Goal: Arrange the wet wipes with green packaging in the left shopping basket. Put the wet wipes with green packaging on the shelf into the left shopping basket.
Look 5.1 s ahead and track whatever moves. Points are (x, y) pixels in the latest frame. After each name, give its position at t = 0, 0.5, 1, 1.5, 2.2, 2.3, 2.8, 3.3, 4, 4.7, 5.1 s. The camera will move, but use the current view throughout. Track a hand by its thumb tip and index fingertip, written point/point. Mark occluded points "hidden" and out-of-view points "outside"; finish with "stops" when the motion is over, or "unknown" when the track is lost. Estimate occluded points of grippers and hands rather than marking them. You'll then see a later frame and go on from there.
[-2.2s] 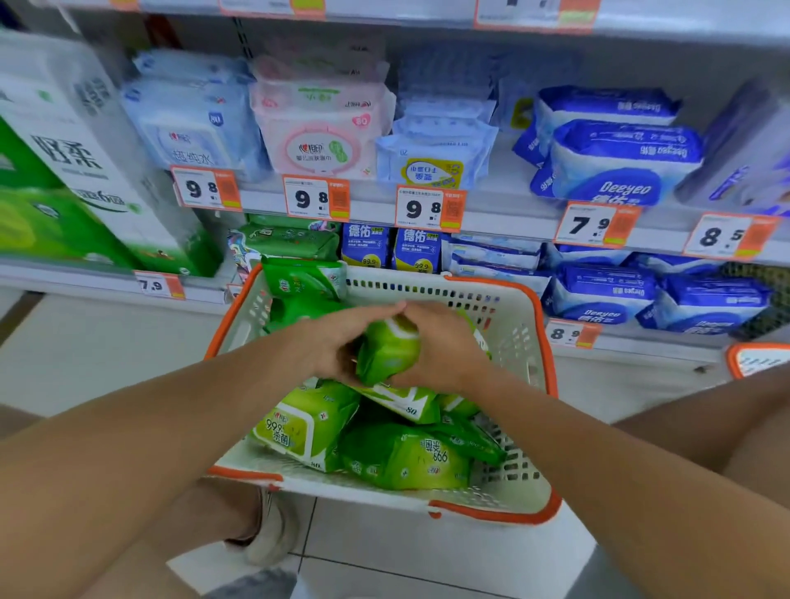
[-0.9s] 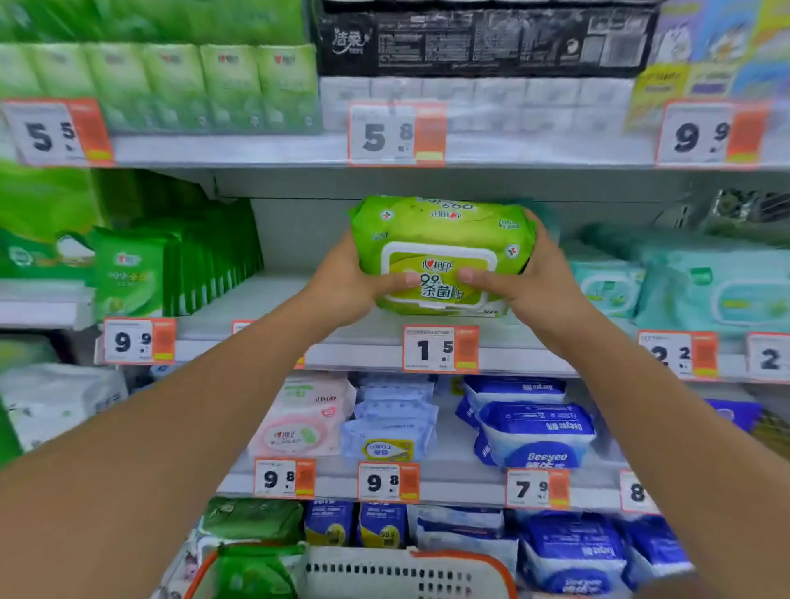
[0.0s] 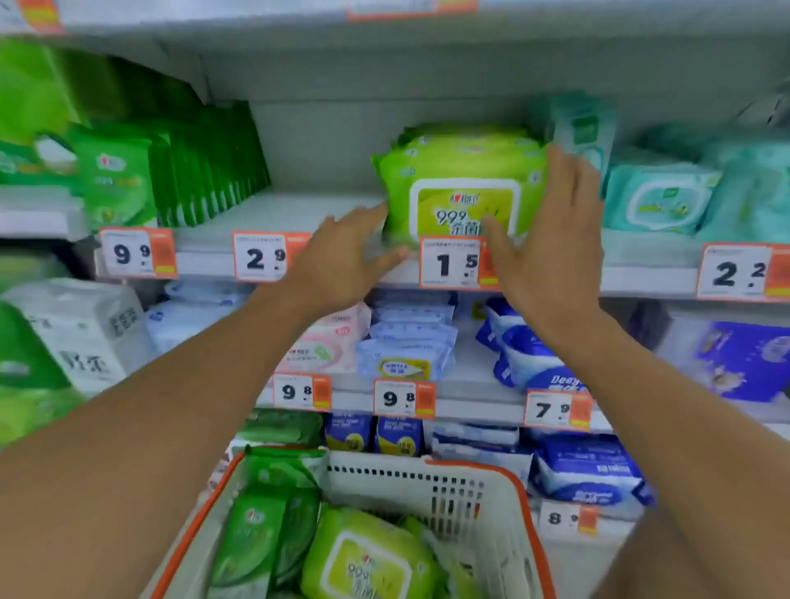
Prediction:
large lime-green wet wipes pack: (368, 562) (362, 579) (368, 585) (349, 542) (235, 132) (265, 160) (307, 177) (321, 168) (338, 161) hidden hidden
left hand: (408, 246)/(393, 213) outside/(280, 557) (351, 582)/(318, 549) (343, 563)/(314, 525) (254, 186)/(252, 141) (271, 203)/(260, 159) (264, 206)/(260, 231) (259, 208)/(235, 245) (257, 208)/(240, 244) (320, 538)/(309, 505) outside
right hand: (489, 216)/(550, 156) outside/(415, 539) (353, 597)/(428, 568) (365, 532)/(395, 488) (296, 162)/(340, 86) (324, 182)/(348, 128) (304, 185)/(315, 144) (338, 188)/(322, 130) (360, 176)/(336, 124) (361, 522)/(372, 513) outside

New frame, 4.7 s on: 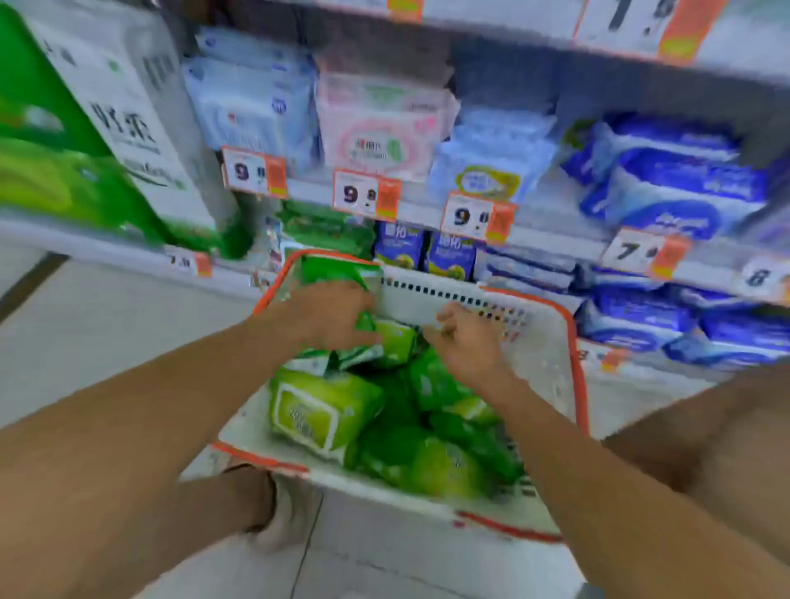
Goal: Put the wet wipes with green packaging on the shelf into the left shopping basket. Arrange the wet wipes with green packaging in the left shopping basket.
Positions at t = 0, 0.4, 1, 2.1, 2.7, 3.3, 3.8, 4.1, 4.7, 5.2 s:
large lime-green wet wipes pack: (420, 463) (420, 463) (434, 443) (411, 166) outside outside outside stops
large lime-green wet wipes pack: (323, 414) (323, 414) (341, 436) (319, 422) (319, 422) (319, 422) (319, 422) (319, 422) (333, 428) (409, 339)
left hand: (387, 326)/(373, 300) (352, 447)/(369, 382) (354, 417)/(344, 389) (334, 43)/(410, 87) outside outside (319, 41)/outside (325, 373)/(298, 354) (301, 404)/(294, 371) (382, 335)/(385, 292)
right hand: (423, 320)/(432, 316) (392, 475)/(400, 418) (431, 405)/(451, 415) (429, 174)/(414, 115) outside outside outside (349, 361)/(370, 363) (331, 422)/(357, 397) (437, 348)/(415, 296)

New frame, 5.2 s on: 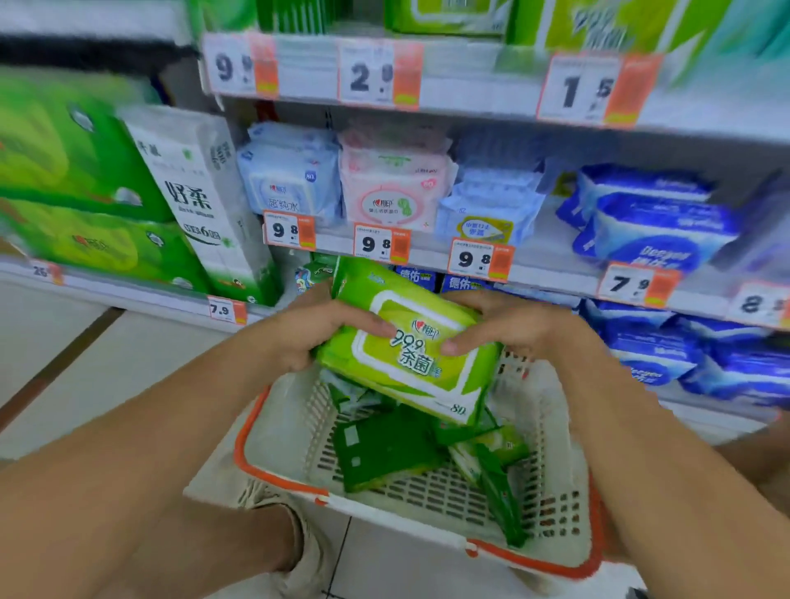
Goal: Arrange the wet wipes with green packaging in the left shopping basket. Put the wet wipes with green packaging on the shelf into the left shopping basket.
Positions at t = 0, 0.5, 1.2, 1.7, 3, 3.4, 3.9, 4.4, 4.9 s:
large lime-green wet wipes pack: (410, 343) outside outside outside hidden hidden hidden outside hidden
large lime-green wet wipes pack: (494, 445) hidden hidden hidden (468, 452) (459, 460) (542, 364) (474, 155) outside
left hand: (393, 353)/(396, 321) outside (352, 86)/(332, 26) (356, 104)/(333, 25) (404, 424)/(389, 418) (401, 424)/(391, 427) (468, 330)/(454, 325) (410, 125)/(408, 102) outside
right hand: (439, 362)/(422, 324) (424, 98)/outside (432, 7)/outside (432, 13)/outside (462, 427)/(482, 433) (442, 454)/(449, 448) (550, 382)/(543, 353) (526, 159)/(495, 118) outside

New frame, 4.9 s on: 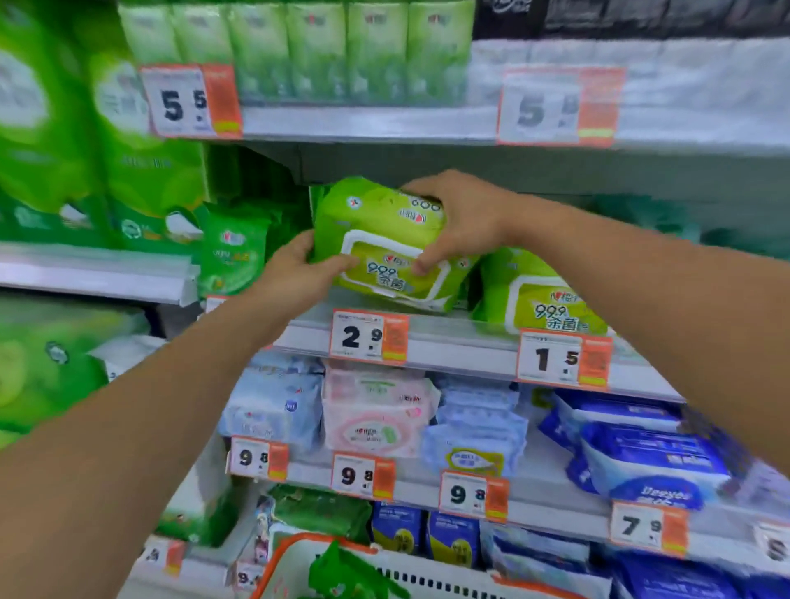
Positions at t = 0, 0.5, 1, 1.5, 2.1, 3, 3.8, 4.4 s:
large lime-green wet wipes pack: (393, 245) (421, 275) stops
large lime-green wet wipes pack: outside outside outside outside outside (437, 581) (530, 368) (601, 214)
left hand: (364, 250)/(345, 245) (391, 280)/(388, 294) (373, 517)/(368, 507) outside outside outside/(390, 567) (514, 363)/(476, 334) (570, 210)/(538, 213)
right hand: (412, 280)/(400, 221) (401, 270)/(419, 224) (425, 500)/(424, 480) outside outside (503, 545)/(505, 486) (602, 392)/(586, 313) (631, 181)/(612, 208)

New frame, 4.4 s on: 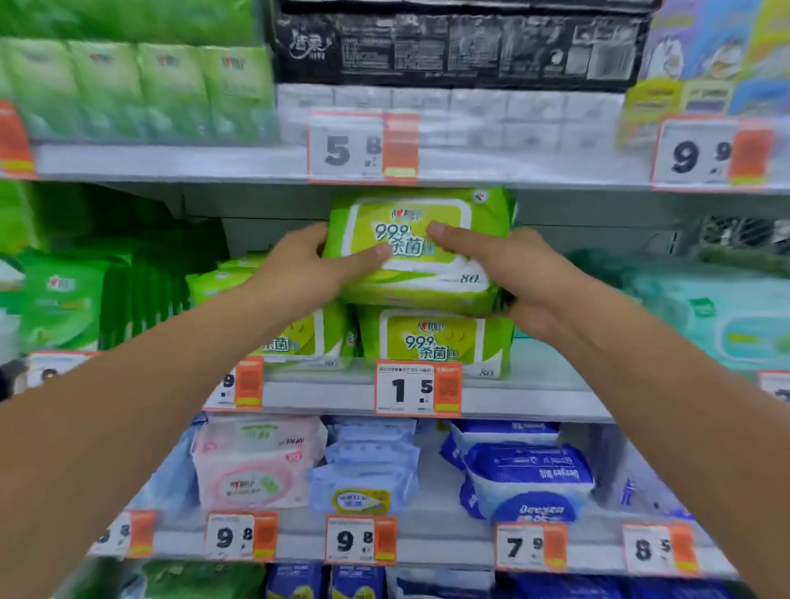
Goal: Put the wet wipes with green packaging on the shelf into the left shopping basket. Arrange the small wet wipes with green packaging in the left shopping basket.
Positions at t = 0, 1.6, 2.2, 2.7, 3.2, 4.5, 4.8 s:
large lime-green wet wipes pack: (420, 247) (417, 217) (413, 223) stops
large lime-green wet wipes pack: outside outside outside outside outside (323, 593) (360, 423)
left hand: (389, 244)/(371, 247) (378, 244)/(372, 222) (373, 248)/(367, 229) outside outside (277, 569)/(297, 529) (353, 462)/(337, 389)
right hand: (420, 218)/(442, 240) (434, 236)/(463, 217) (436, 242)/(441, 242) outside outside outside/(361, 547) (405, 422)/(397, 380)

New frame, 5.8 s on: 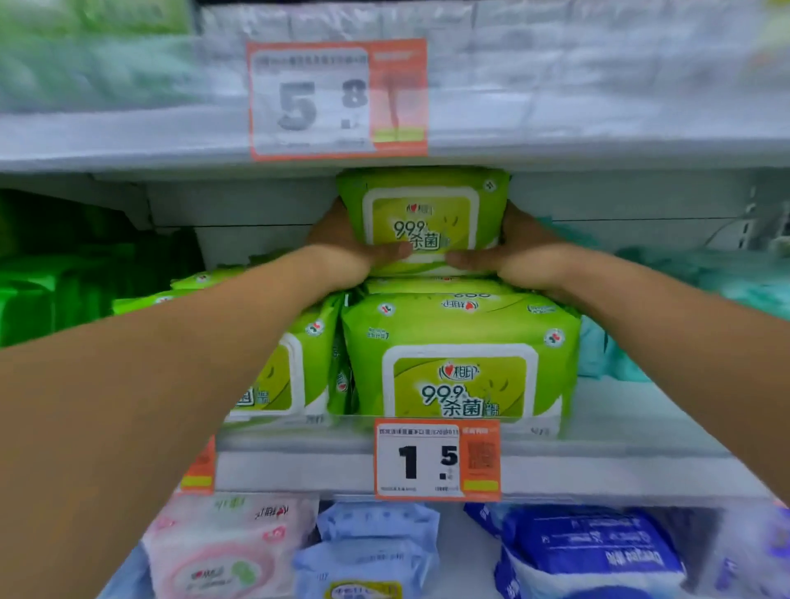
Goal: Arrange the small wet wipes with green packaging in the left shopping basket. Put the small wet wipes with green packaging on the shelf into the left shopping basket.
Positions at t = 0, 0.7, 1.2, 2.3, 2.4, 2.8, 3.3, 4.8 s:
left hand: (419, 250)/(377, 205) (392, 224)/(365, 215) (377, 250)/(354, 243) outside outside outside outside outside
right hand: (442, 262)/(461, 205) (443, 218)/(458, 235) (443, 269)/(484, 286) outside outside outside outside outside

